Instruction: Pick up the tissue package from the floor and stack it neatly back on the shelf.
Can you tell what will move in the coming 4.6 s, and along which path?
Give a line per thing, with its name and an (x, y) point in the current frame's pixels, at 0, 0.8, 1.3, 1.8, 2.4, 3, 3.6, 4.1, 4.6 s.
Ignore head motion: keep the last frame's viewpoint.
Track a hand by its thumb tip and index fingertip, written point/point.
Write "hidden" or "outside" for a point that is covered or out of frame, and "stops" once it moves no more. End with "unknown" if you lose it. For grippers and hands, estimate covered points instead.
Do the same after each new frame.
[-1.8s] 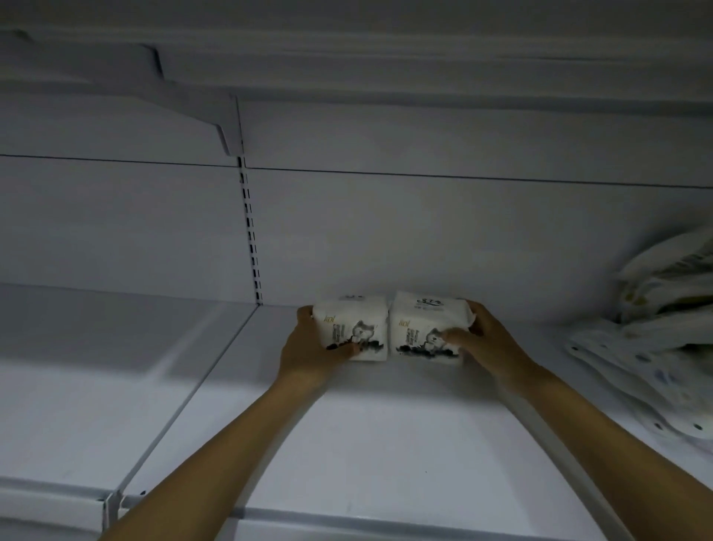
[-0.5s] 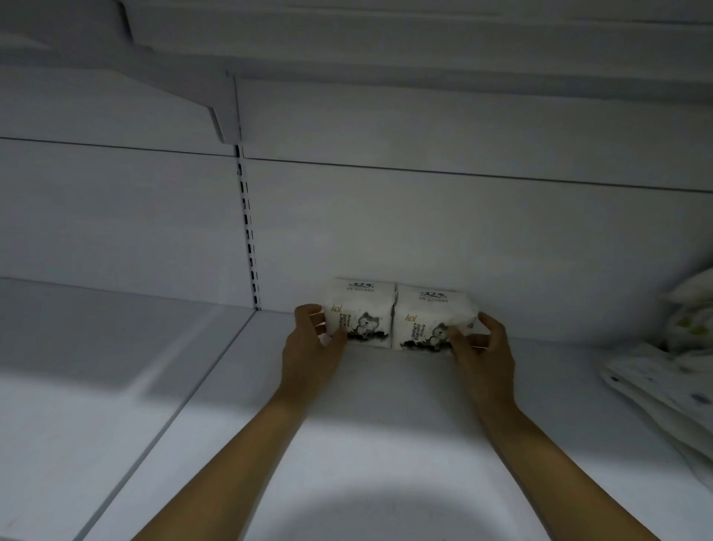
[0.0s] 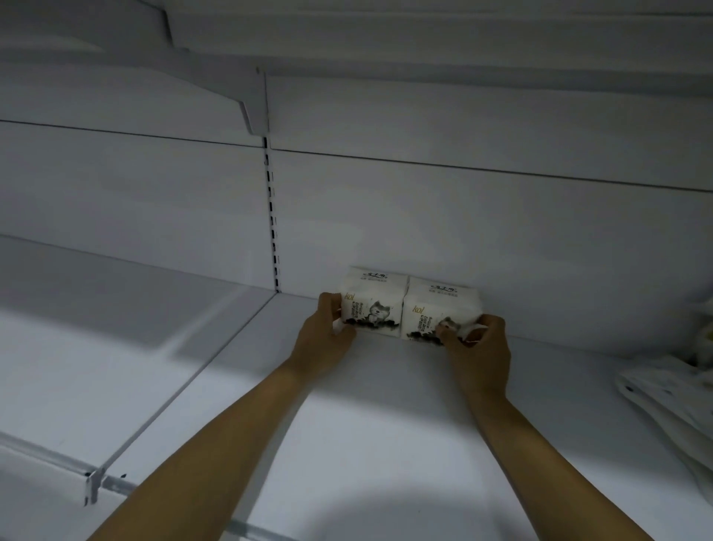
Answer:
left hand: (349, 327)/(342, 301) outside outside outside outside outside outside outside outside
right hand: (437, 325)/(467, 322) (89, 413)/(139, 354) outside outside outside outside outside outside outside

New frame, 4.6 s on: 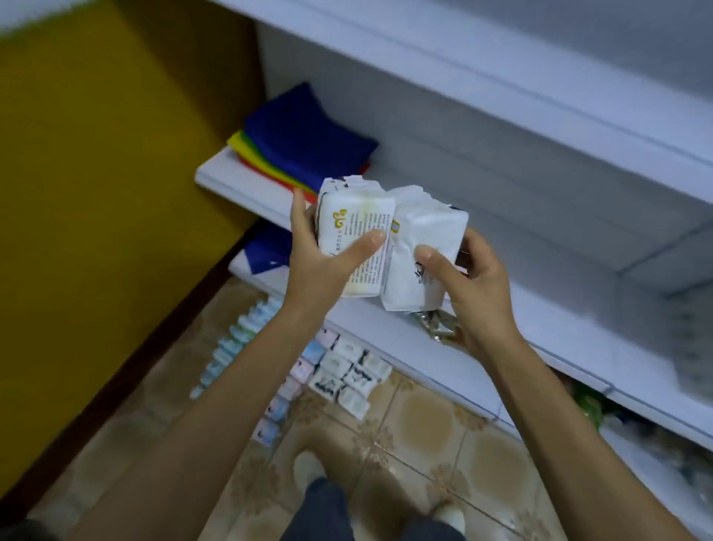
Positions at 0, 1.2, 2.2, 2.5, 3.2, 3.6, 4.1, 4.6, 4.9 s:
white tissue pack with cat print: (354, 239) outside outside outside outside outside outside outside outside
white tissue pack with cat print: (423, 251) outside outside outside outside outside outside outside outside
left hand: (390, 242)/(338, 193) outside outside outside outside outside outside outside outside

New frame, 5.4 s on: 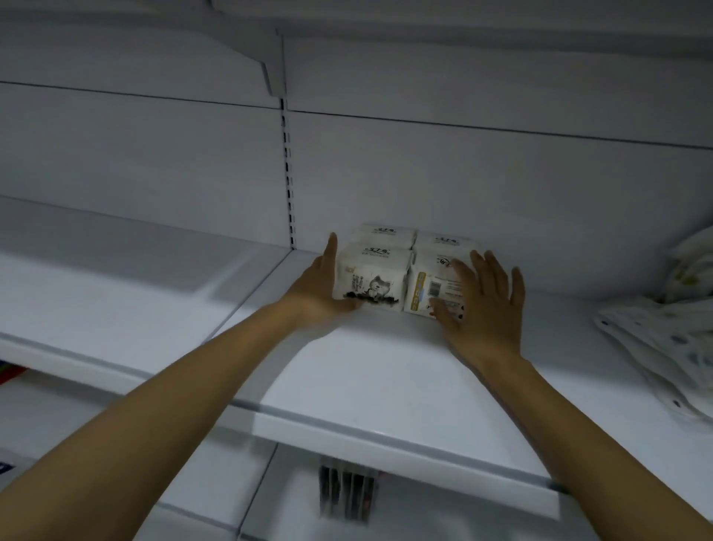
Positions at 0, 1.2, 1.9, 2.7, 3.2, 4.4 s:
left hand: (359, 303)/(332, 235) outside outside outside outside outside
right hand: (433, 299)/(450, 264) outside outside outside outside outside

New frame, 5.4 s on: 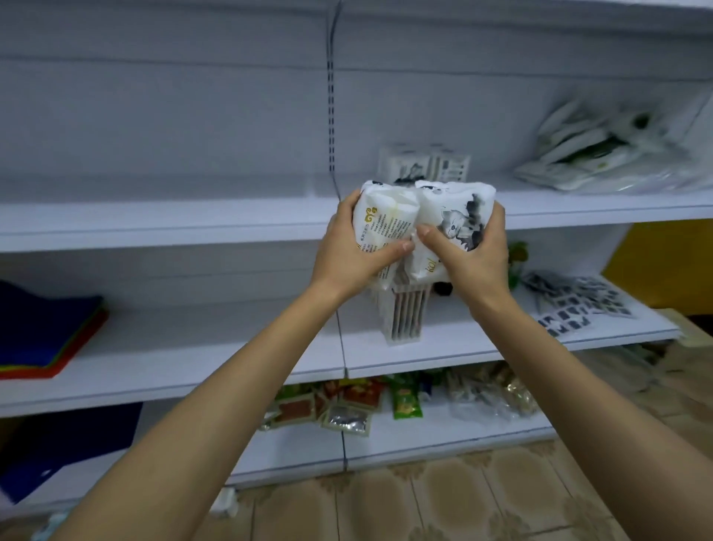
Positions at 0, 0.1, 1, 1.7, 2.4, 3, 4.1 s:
white tissue pack with cat print: (384, 226) (409, 224) (430, 184) (409, 181) (416, 179) (423, 172) hidden
white tissue pack with cat print: (451, 226) (478, 229) (489, 168) (463, 175) (457, 172) (461, 165) hidden
left hand: (417, 245)/(374, 192) (441, 244)/(397, 189) (438, 167)/(431, 152) (420, 202)/(414, 168) (431, 187)/(426, 164) (430, 175)/(423, 145) (86, 520)/(11, 497)
right hand: (423, 228)/(464, 200) (447, 230)/(488, 201) (474, 173)/(496, 155) (459, 184)/(450, 154) (447, 185)/(447, 161) (441, 174)/(443, 148) (133, 490)/(91, 445)

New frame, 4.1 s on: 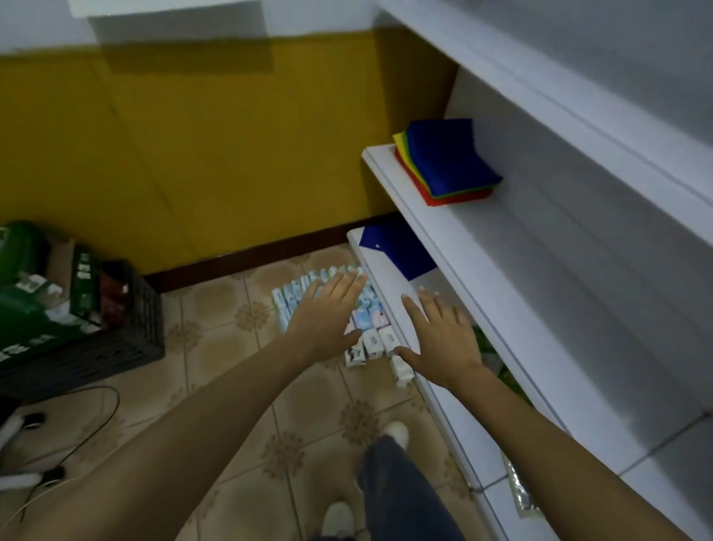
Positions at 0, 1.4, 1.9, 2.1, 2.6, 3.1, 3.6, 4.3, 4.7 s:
white tissue pack with cat print: (354, 352) (354, 352) (357, 353) (357, 347) (363, 280) (420, 298) outside outside outside
white tissue pack with cat print: (372, 344) (372, 344) (369, 339) (374, 332) (395, 280) (462, 324) outside outside outside
left hand: (366, 323)/(363, 268) (353, 345)/(343, 344) (357, 358)/(347, 359) (355, 353)/(347, 354) (376, 272)/(364, 291) (417, 306)/(423, 303) (523, 474)/outside outside outside
right hand: (392, 339)/(408, 286) (372, 343)/(380, 340) (366, 345)/(378, 332) (369, 335)/(382, 327) (386, 279)/(405, 274) (448, 316)/(475, 321) outside unknown

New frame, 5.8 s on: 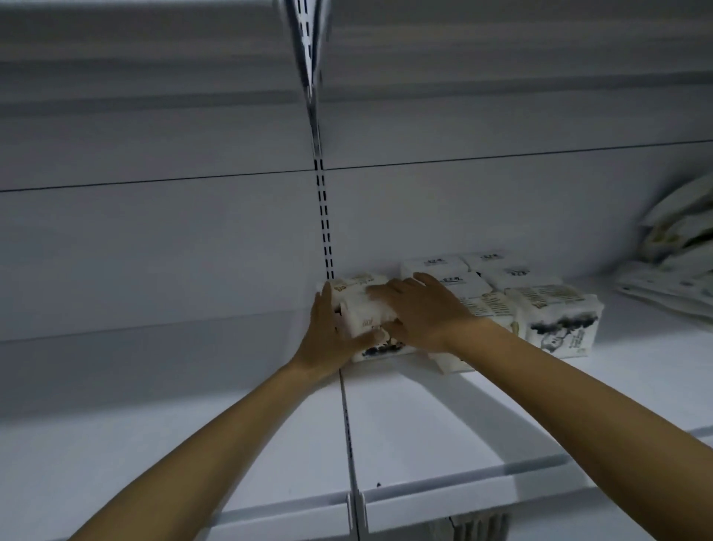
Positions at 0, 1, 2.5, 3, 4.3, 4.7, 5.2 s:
white tissue pack with cat print: (359, 287) (381, 272) hidden hidden hidden hidden hidden
white tissue pack with cat print: (375, 323) (388, 309) hidden hidden hidden hidden hidden
left hand: (383, 331)/(342, 287) (405, 313)/(378, 295) outside outside outside outside unknown
right hand: (380, 316)/(367, 278) (429, 318)/(438, 308) outside outside outside outside outside

